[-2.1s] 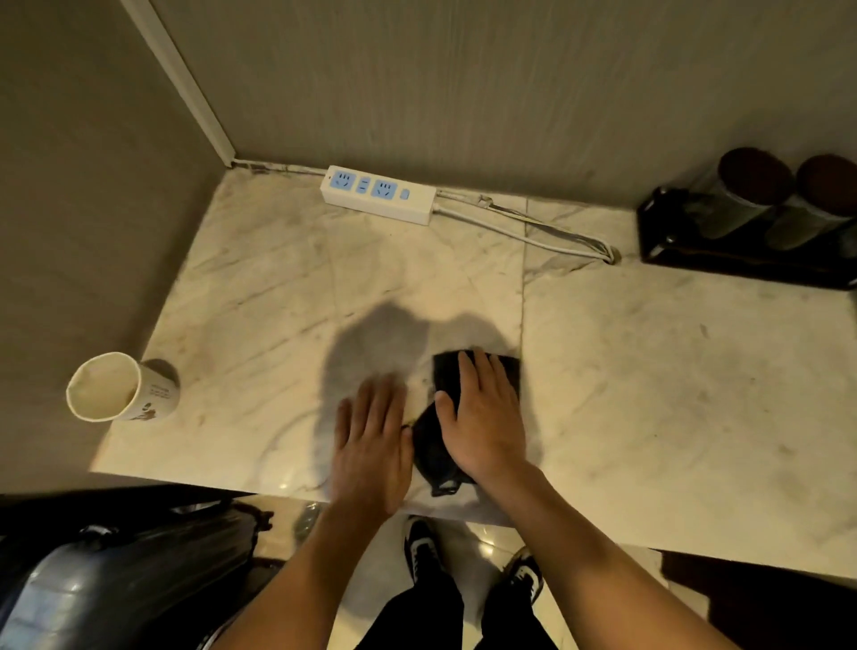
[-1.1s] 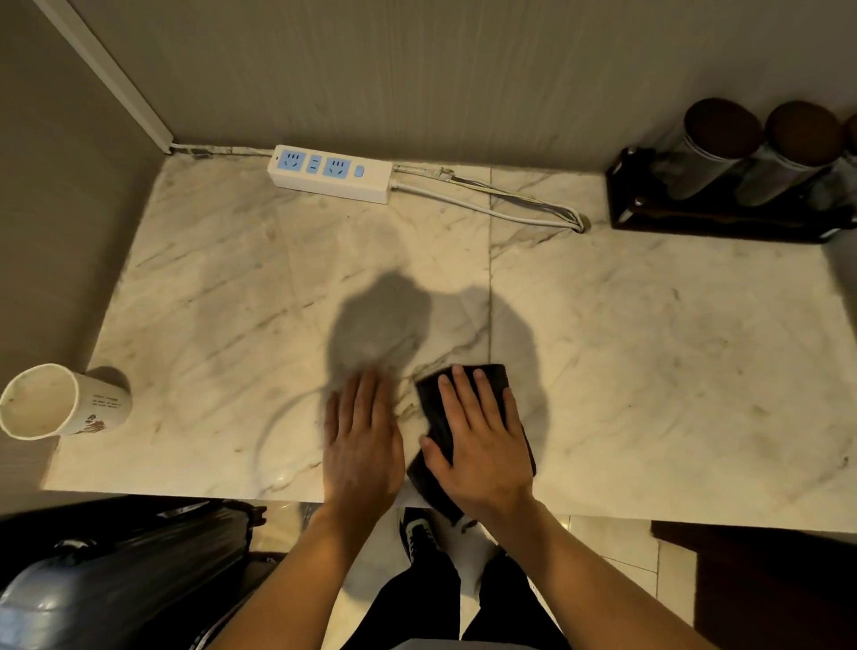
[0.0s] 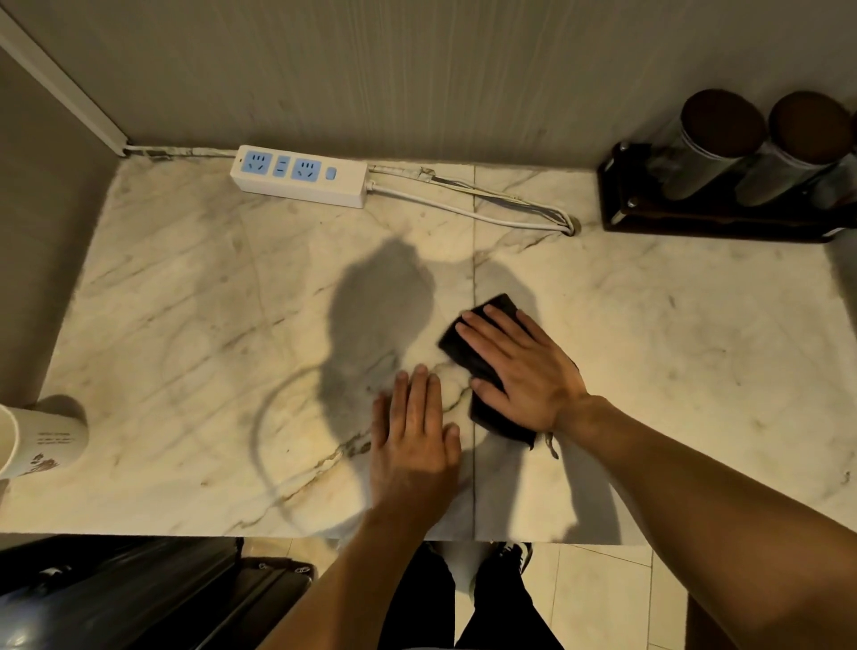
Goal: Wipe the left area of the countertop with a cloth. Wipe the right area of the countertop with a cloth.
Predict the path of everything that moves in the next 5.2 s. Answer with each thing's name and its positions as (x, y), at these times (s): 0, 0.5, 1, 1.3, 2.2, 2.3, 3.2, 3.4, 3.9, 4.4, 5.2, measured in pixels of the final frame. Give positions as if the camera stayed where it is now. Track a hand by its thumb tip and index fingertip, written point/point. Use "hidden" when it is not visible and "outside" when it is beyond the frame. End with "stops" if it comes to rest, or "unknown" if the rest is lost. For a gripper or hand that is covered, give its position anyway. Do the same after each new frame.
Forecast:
dark gray cloth: (498, 369) (508, 302) (535, 292) (544, 309) (557, 412) (560, 428) (586, 489) (593, 482) (602, 442) (602, 390) (617, 297)
left hand: (447, 425)/(426, 382) (452, 425)/(429, 381) (453, 426)/(430, 378) (452, 423)/(428, 379) (450, 425)/(426, 377) (451, 425)/(427, 377) (499, 427)/(482, 384) (515, 419)/(495, 371) (524, 415)/(500, 366) stops
right hand: (474, 375)/(464, 319) (479, 297)/(484, 249) (508, 271)/(542, 237) (519, 287)/(560, 257) (530, 386)/(576, 354) (531, 400)/(576, 367) (553, 483)/(565, 423) (564, 486)/(562, 421) (570, 450)/(562, 389) (571, 393)/(565, 336) (587, 279)/(612, 240)

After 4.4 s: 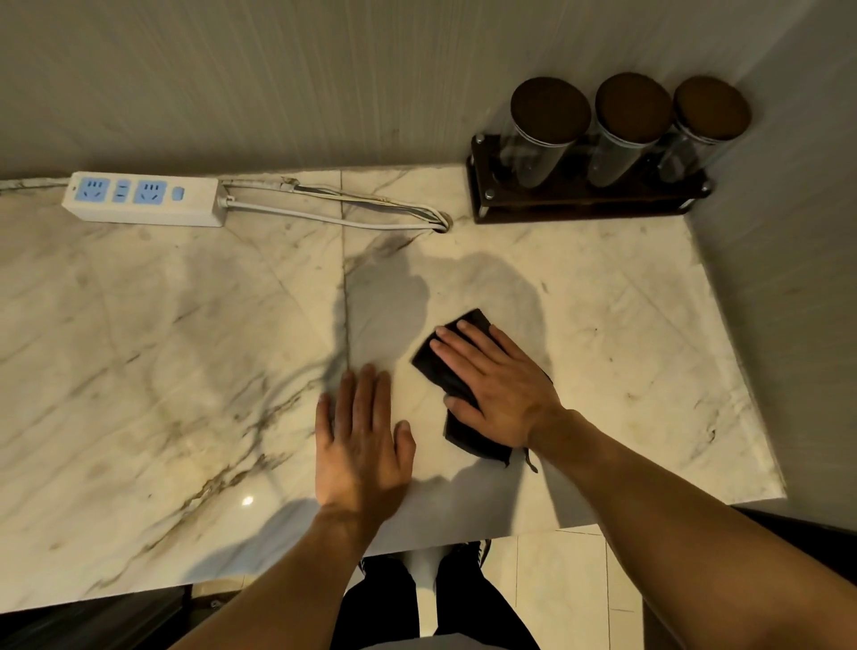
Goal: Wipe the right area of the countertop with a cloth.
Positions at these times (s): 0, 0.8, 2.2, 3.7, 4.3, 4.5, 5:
dark gray cloth: (475, 385) (486, 291) (530, 389) (569, 421) (561, 326) (562, 302) (576, 279)
left hand: (400, 422)/(377, 380) (402, 426)/(379, 377) (401, 422)/(374, 377) (484, 407)/(457, 372) stops
right hand: (449, 391)/(439, 335) (457, 274)/(480, 233) (510, 369)/(557, 343) (546, 425)/(536, 367) (536, 321)/(539, 272) (539, 292)/(548, 247) (558, 259)/(591, 230)

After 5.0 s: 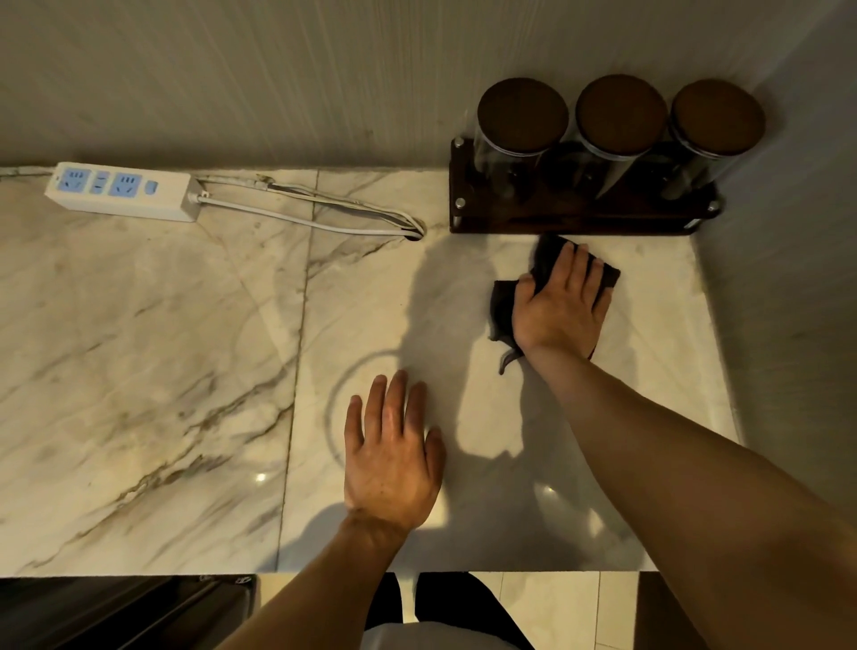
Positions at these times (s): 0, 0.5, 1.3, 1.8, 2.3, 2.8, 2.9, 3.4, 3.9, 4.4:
dark gray cloth: (553, 300) (560, 354) (570, 490) (593, 518) (602, 434) (605, 341) (606, 323) (635, 293) (652, 345) (668, 426)
left hand: (431, 431)/(410, 389) (431, 433)/(411, 390) (431, 430)/(413, 386) (469, 436)/(452, 387) (482, 437)/(458, 392) stops
right hand: (534, 277)/(575, 247) (546, 332)/(595, 305) (550, 464)/(604, 433) (570, 507)/(581, 443) (578, 440)/(571, 376) (578, 332)/(583, 280) (580, 313)/(590, 262) (620, 272)/(665, 245) (648, 328)/(697, 307) (667, 413)/(720, 395)

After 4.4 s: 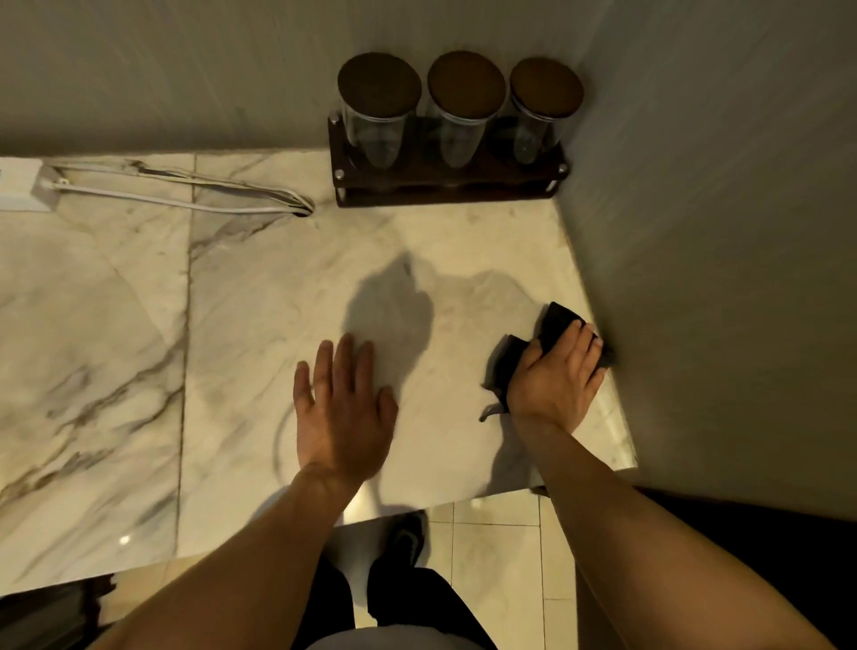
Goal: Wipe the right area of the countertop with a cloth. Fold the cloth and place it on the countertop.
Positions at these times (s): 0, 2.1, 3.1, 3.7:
dark gray cloth: (548, 359) (305, 643) (81, 456) (82, 460)
left hand: (383, 390)/(360, 352) (232, 537)/(241, 559) (14, 528)/(21, 510) (2, 511)/(12, 520)
right hand: (544, 347)/(584, 326) (293, 559)/(259, 579) (122, 390)/(100, 359) (132, 370)/(135, 352)

